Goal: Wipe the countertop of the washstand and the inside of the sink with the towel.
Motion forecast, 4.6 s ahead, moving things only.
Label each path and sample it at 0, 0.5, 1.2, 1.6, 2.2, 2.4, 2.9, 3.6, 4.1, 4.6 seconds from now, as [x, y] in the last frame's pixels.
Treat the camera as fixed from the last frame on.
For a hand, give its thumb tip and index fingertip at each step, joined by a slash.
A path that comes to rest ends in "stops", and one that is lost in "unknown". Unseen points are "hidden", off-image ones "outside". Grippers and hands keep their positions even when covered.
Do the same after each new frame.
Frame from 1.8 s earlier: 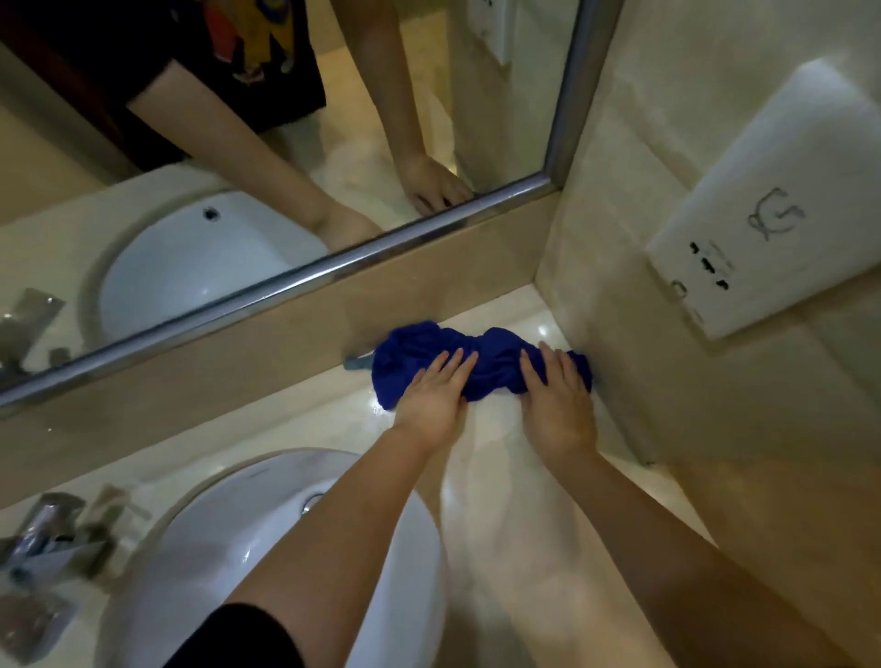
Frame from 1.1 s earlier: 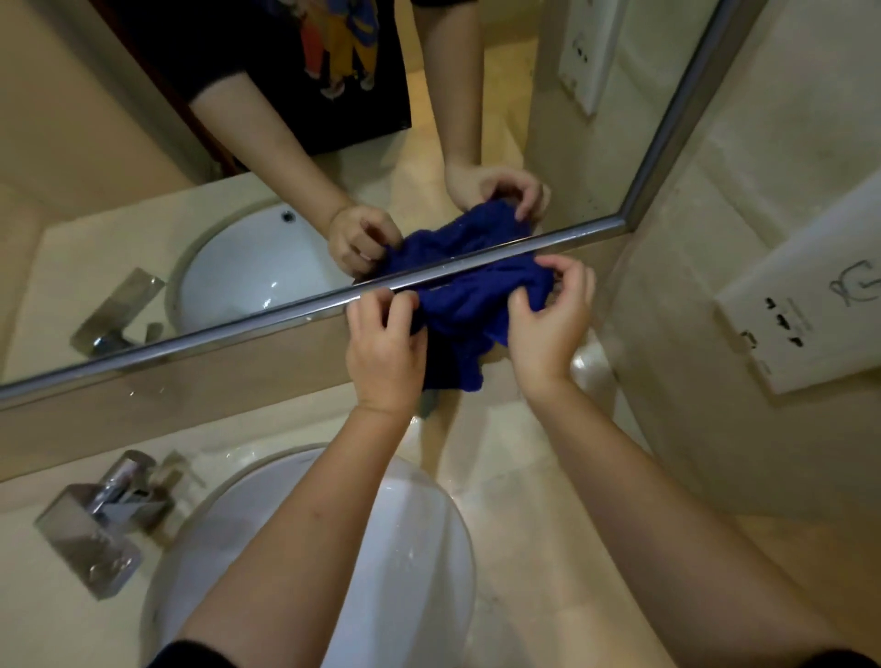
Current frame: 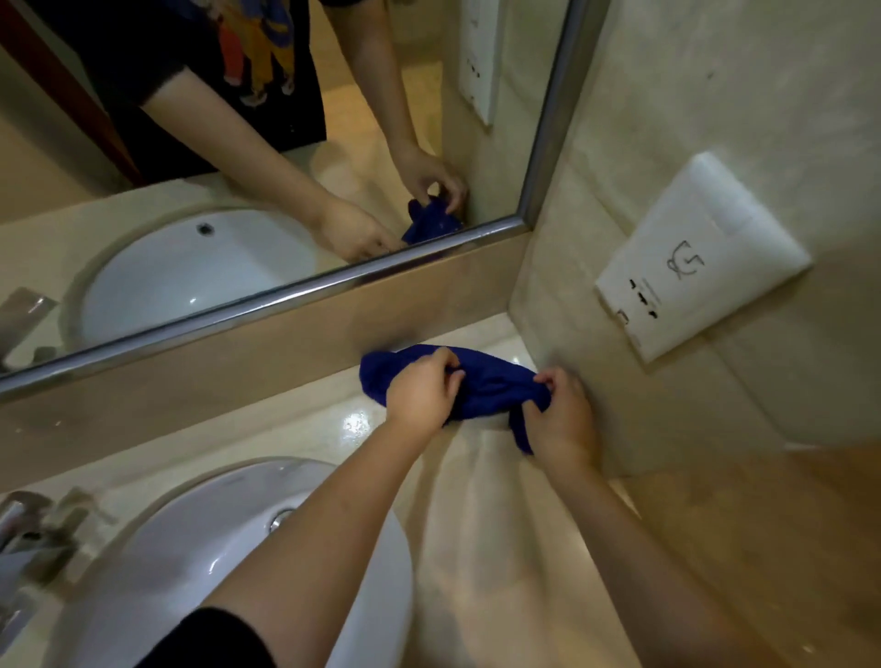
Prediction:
blue towel: [471, 383] [479, 393] [527, 313] [543, 282] [551, 323] [567, 318] [545, 368] [581, 447] [720, 466] [564, 550]
left hand: [455, 368]/[451, 360] [450, 379]/[444, 376] [526, 285]/[527, 274] [540, 260]/[540, 237] [560, 292]/[552, 278] [578, 296]/[569, 272] [574, 390]/[570, 369] [630, 503]/[628, 482] [778, 493]/[777, 460] [512, 530]/[512, 503]
right hand: [531, 400]/[534, 379] [524, 418]/[537, 385] [531, 412]/[523, 399] [531, 412]/[521, 398] [537, 428]/[533, 419] [538, 437]/[532, 426] [575, 475]/[566, 469] [631, 530]/[619, 527] [711, 516]/[715, 512] [573, 561]/[580, 513]

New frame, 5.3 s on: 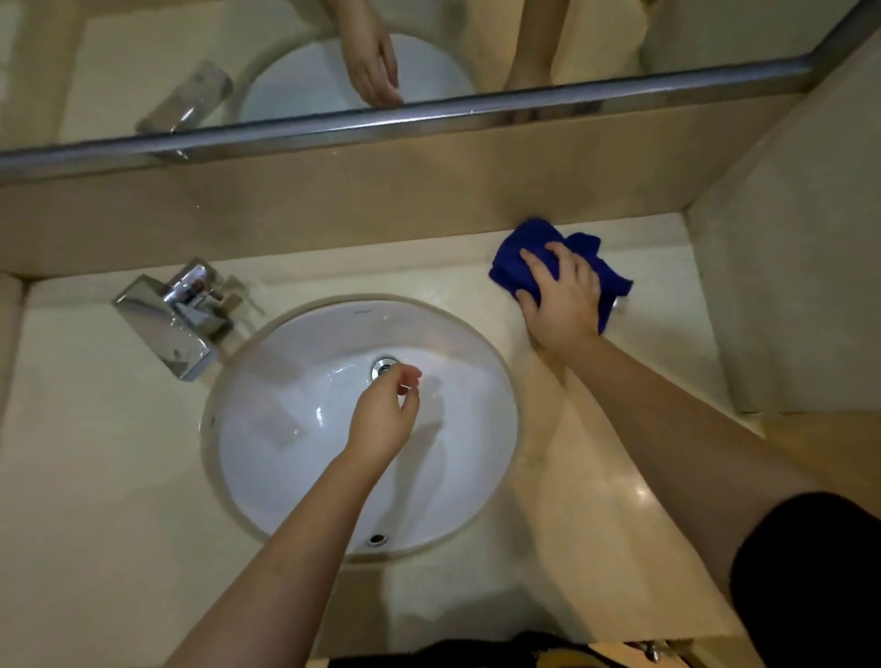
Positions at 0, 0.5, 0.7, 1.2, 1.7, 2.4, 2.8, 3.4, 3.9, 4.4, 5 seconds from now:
blue towel: [557, 269] [556, 405] [545, 508] [241, 569] [94, 549] [83, 358] [23, 514] outside outside [35, 453] [54, 317]
left hand: [409, 389]/[419, 379] [352, 465]/[367, 449] [287, 537]/[306, 515] [77, 651]/[96, 612] outside/[5, 644] outside outside outside outside outside outside/[6, 499]
right hand: [521, 292]/[528, 255] [521, 437]/[535, 399] [500, 522]/[533, 488] [198, 608]/[223, 552] [90, 605]/[70, 562] [61, 389]/[59, 350] outside outside outside [40, 479]/[16, 458] [47, 333]/[20, 305]

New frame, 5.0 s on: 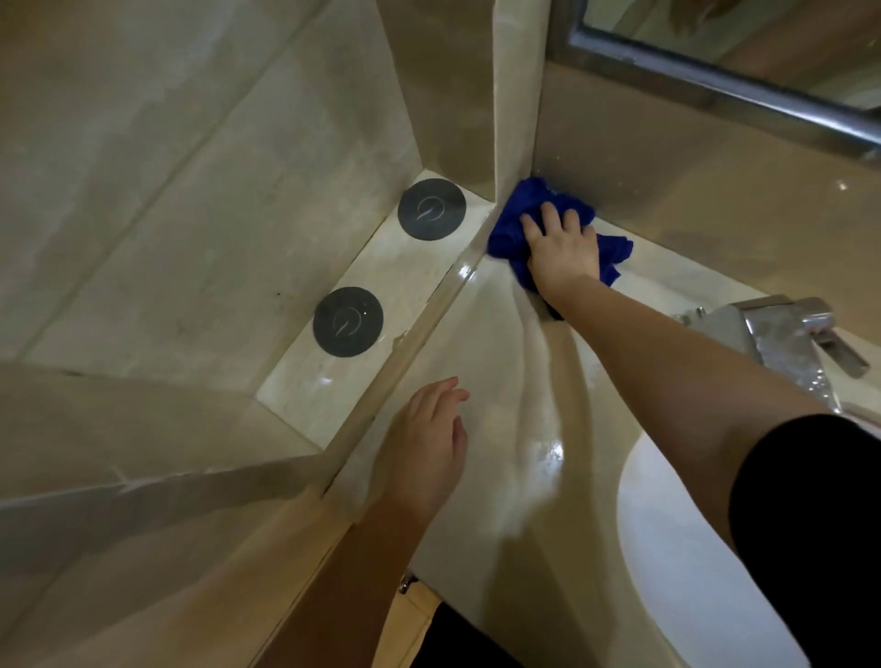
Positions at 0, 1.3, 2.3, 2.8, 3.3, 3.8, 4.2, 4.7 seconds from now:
blue towel: [551, 241] [535, 197] [640, 229] [859, 198] outside [677, 446] [683, 571] [820, 649]
left hand: [455, 417]/[465, 396] [483, 371]/[494, 351] [532, 378]/[551, 356] [597, 380]/[622, 361] [603, 478]/[622, 461] [576, 519]/[582, 499] [627, 551]/[618, 497] [616, 547]/[623, 492]
right hand: [535, 252]/[531, 213] [546, 202]/[548, 162] [626, 233]/[621, 232] outside/[873, 190] outside [633, 487]/[634, 447] [684, 629]/[666, 607] [780, 650]/outside

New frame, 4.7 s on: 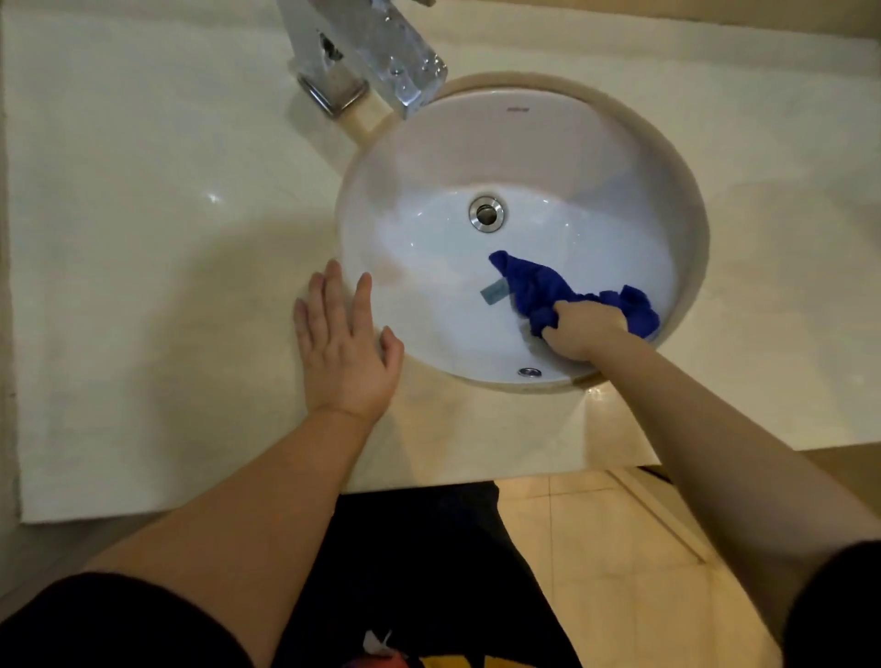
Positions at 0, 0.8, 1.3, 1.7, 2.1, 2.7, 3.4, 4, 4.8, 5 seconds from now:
blue towel: [567, 303] [414, 239] [514, 202] [575, 237] [470, 294] [482, 257] [474, 327] [485, 218] [515, 153] [428, 161]
left hand: [380, 333]/[358, 280] [362, 323]/[345, 277] stops
right hand: [547, 323]/[561, 331] [368, 256]/[380, 230] [497, 239]/[491, 207] [552, 269]/[568, 246] [433, 310]/[447, 296] [467, 262]/[473, 235] [445, 324]/[451, 304] [469, 224]/[458, 201] [513, 146]/[539, 131] [414, 197]/[420, 159]

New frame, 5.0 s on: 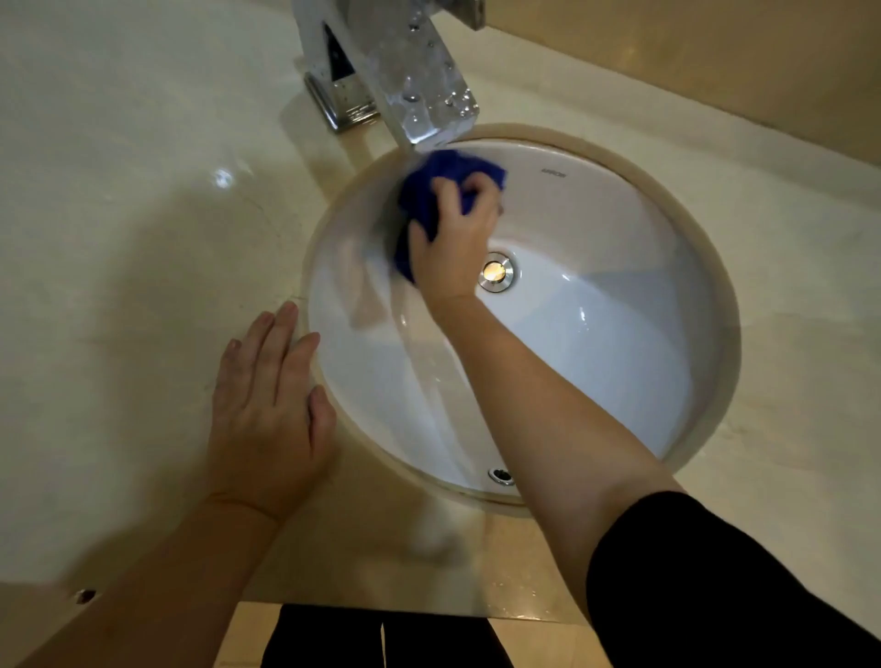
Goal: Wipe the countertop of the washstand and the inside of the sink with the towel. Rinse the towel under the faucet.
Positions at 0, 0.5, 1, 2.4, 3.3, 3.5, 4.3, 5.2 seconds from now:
blue towel: [440, 204] [543, 229] [558, 413] [553, 458] [481, 436] [413, 388] [408, 276] [451, 226]
left hand: [305, 382]/[302, 332] [310, 382]/[303, 332] [313, 383]/[307, 335] [294, 378]/[278, 317] [298, 376]/[281, 319] [305, 377]/[286, 321] [383, 284]/[384, 273] [441, 221]/[462, 183]
right hand: [417, 239]/[432, 199] [544, 267]/[543, 273] [590, 410]/[587, 403] [591, 517]/[560, 523] [455, 525]/[436, 495] [436, 419]/[399, 389] [527, 85]/[530, 73] [484, 221]/[459, 189]

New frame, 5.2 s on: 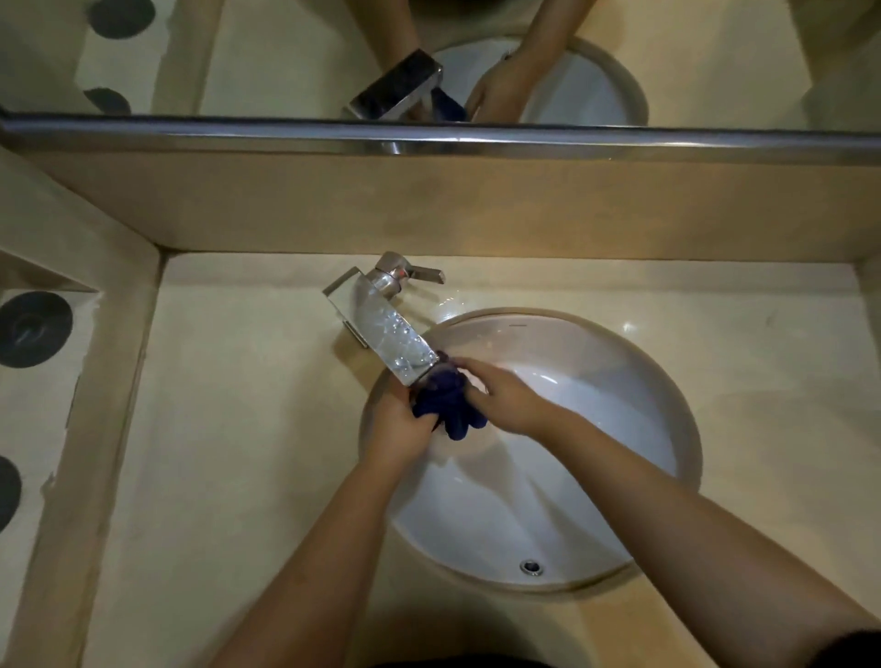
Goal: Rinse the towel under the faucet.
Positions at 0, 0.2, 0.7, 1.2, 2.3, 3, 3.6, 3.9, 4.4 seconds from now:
blue towel: [445, 398] [449, 396] [436, 408] [438, 420] [440, 423] [421, 414] [431, 432] [452, 400] [466, 401]
left hand: [436, 402]/[443, 379] [439, 423]/[437, 389] [396, 396]/[397, 399] [421, 374]/[427, 385] [432, 372]/[447, 382] [407, 359]/[418, 367] [397, 380]/[421, 388] [399, 368]/[429, 390] [434, 366]/[455, 370]
right hand: [467, 386]/[449, 364] [474, 380]/[458, 370] [464, 381]/[456, 377] [438, 358]/[458, 394] [447, 363]/[440, 391] [439, 347]/[433, 386] [443, 347]/[425, 370] [470, 345]/[446, 360] [507, 371]/[507, 368]

